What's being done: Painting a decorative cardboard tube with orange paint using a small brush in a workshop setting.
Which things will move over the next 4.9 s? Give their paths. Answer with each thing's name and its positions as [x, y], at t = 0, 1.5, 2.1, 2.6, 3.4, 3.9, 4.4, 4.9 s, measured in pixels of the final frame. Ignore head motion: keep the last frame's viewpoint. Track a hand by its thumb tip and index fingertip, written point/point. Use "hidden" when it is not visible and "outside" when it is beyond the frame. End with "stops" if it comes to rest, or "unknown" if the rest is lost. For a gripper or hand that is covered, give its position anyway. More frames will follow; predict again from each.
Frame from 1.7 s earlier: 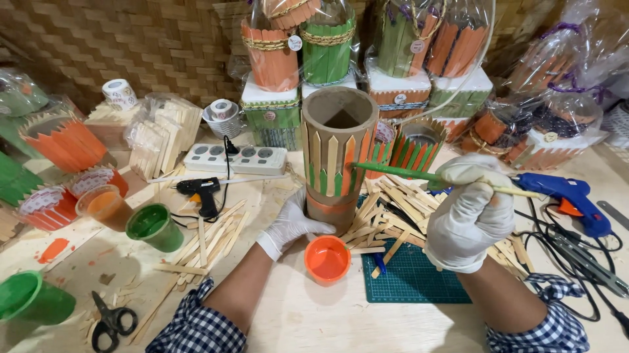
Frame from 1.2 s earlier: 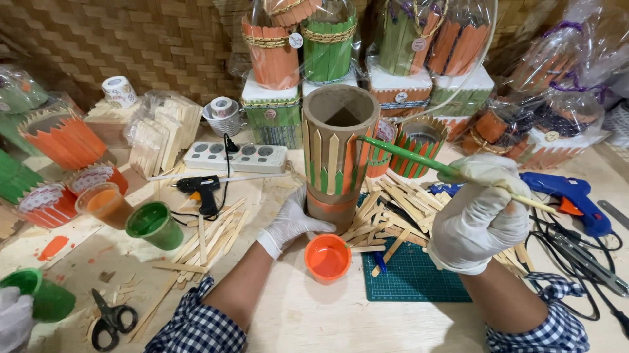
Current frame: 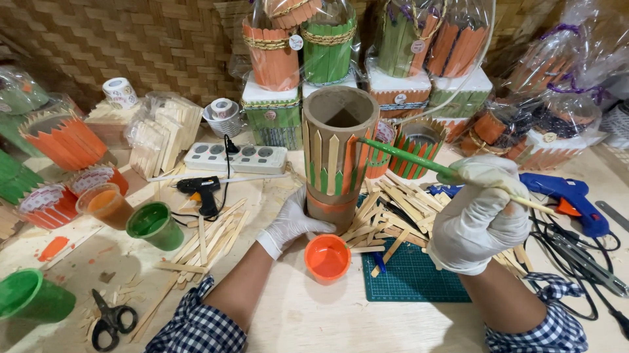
green-handled paintbrush: [452, 174] [498, 188] [342, 235] [347, 224] [420, 190] [417, 196] [433, 200] [408, 200]
left hand: [336, 229]/[331, 188] [336, 225]/[315, 176] [339, 234]/[328, 191] [339, 233]/[328, 188] [331, 227]/[323, 185] stops
right hand: [498, 192]/[511, 191] [575, 206]/[538, 196] [345, 217]/[341, 233] [345, 206]/[343, 221] [462, 175]/[443, 178] [442, 201]/[431, 193] [468, 210]/[447, 197] [426, 204]/[412, 196]

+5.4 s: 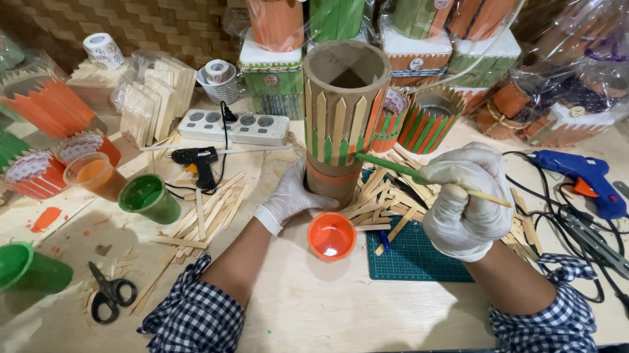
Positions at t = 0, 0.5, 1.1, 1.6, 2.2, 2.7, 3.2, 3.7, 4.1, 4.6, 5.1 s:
green-handled paintbrush: [429, 178] [425, 183] [430, 177] [439, 176] [428, 185] [426, 184] [422, 187] [422, 190] [425, 195] [425, 184] [429, 184]
right hand: [446, 192]/[425, 176] [440, 188]/[423, 177] [447, 184]/[437, 166] [465, 190]/[481, 180] [460, 198]/[469, 189] [452, 199]/[445, 183] [439, 200]/[425, 182] [440, 207]/[420, 188] [439, 213]/[419, 191] [449, 198]/[421, 183] [446, 197]/[421, 184]

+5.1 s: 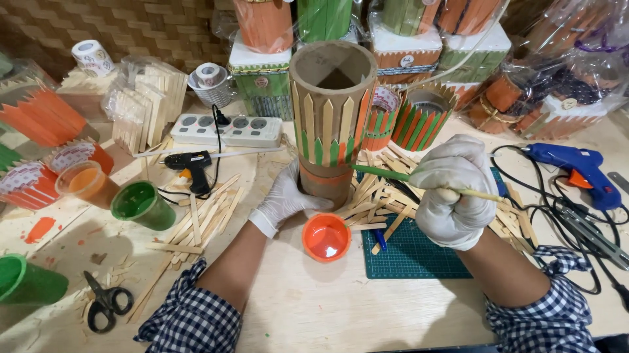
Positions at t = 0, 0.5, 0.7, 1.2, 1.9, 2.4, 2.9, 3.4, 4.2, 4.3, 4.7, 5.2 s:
green-handled paintbrush: [421, 181] [423, 186] [419, 188] [434, 189] [434, 191] [427, 174] [420, 190] [411, 183] [417, 184] [414, 183] [409, 187] [424, 180]
right hand: [437, 194]/[413, 182] [442, 208]/[417, 189] [442, 212]/[416, 194] [462, 214]/[427, 193] [461, 222]/[425, 196] [453, 206]/[422, 178] [440, 211]/[413, 193] [429, 204]/[404, 183] [436, 198]/[412, 181] [428, 197]/[408, 182] [426, 207]/[406, 190] [449, 219]/[424, 186]

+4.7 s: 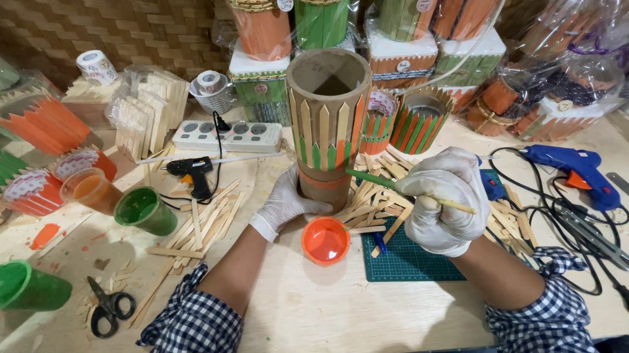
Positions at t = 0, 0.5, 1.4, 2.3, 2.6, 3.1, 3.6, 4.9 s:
green-handled paintbrush: [405, 189] [420, 183] [432, 189] [344, 213] [341, 215] [353, 212] [362, 205] [439, 167]
right hand: [421, 208]/[402, 192] [444, 220]/[420, 188] [466, 230]/[433, 190] [350, 203]/[344, 211] [345, 201]/[340, 211] [354, 200]/[350, 208] [366, 192]/[355, 200] [476, 182]/[482, 174]

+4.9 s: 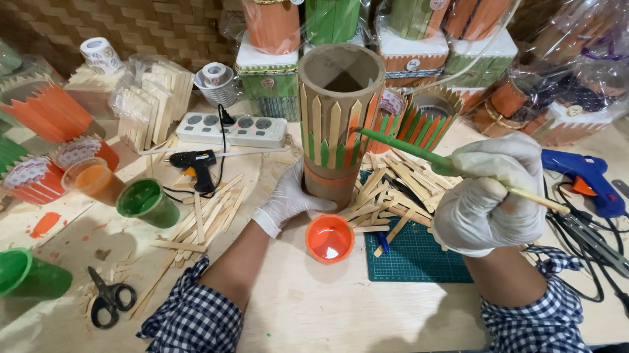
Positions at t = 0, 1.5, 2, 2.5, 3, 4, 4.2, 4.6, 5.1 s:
green-handled paintbrush: [454, 168] [443, 180] [444, 175] [449, 181] [442, 184] [452, 173] [460, 189] [465, 179] [456, 175]
right hand: [491, 185]/[499, 176] [473, 203]/[454, 177] [474, 205]/[491, 194] [492, 212]/[461, 178] [477, 211]/[445, 178] [487, 210]/[486, 181] [506, 223]/[470, 184] [513, 217]/[474, 177] [491, 209]/[520, 203]

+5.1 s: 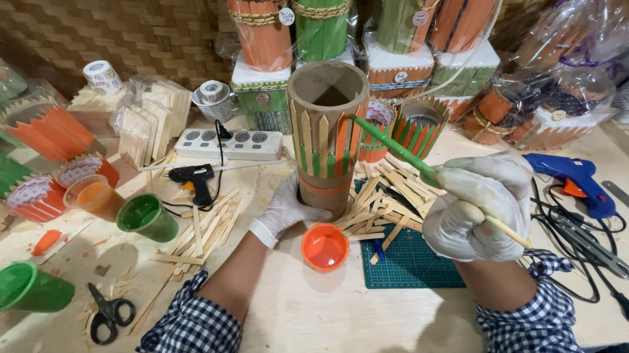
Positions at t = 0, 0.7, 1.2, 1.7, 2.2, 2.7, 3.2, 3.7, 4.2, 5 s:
green-handled paintbrush: [436, 178] [445, 180] [436, 181] [435, 180] [439, 188] [480, 187] [469, 218] [367, 231] [359, 229] [395, 191]
left hand: [332, 214]/[321, 175] [331, 215]/[322, 177] [331, 215]/[323, 177] [332, 215]/[323, 178] [332, 215]/[323, 177] [330, 216]/[323, 176] [336, 214]/[313, 164] [336, 220]/[322, 173] stops
right hand: [471, 210]/[492, 202] [487, 213]/[455, 181] [468, 206]/[458, 182] [469, 207]/[446, 178] [474, 211]/[485, 198] [534, 231]/[495, 187] [525, 246]/[480, 210] [382, 224]/[367, 226] [368, 224]/[358, 225] [429, 161]/[411, 174]

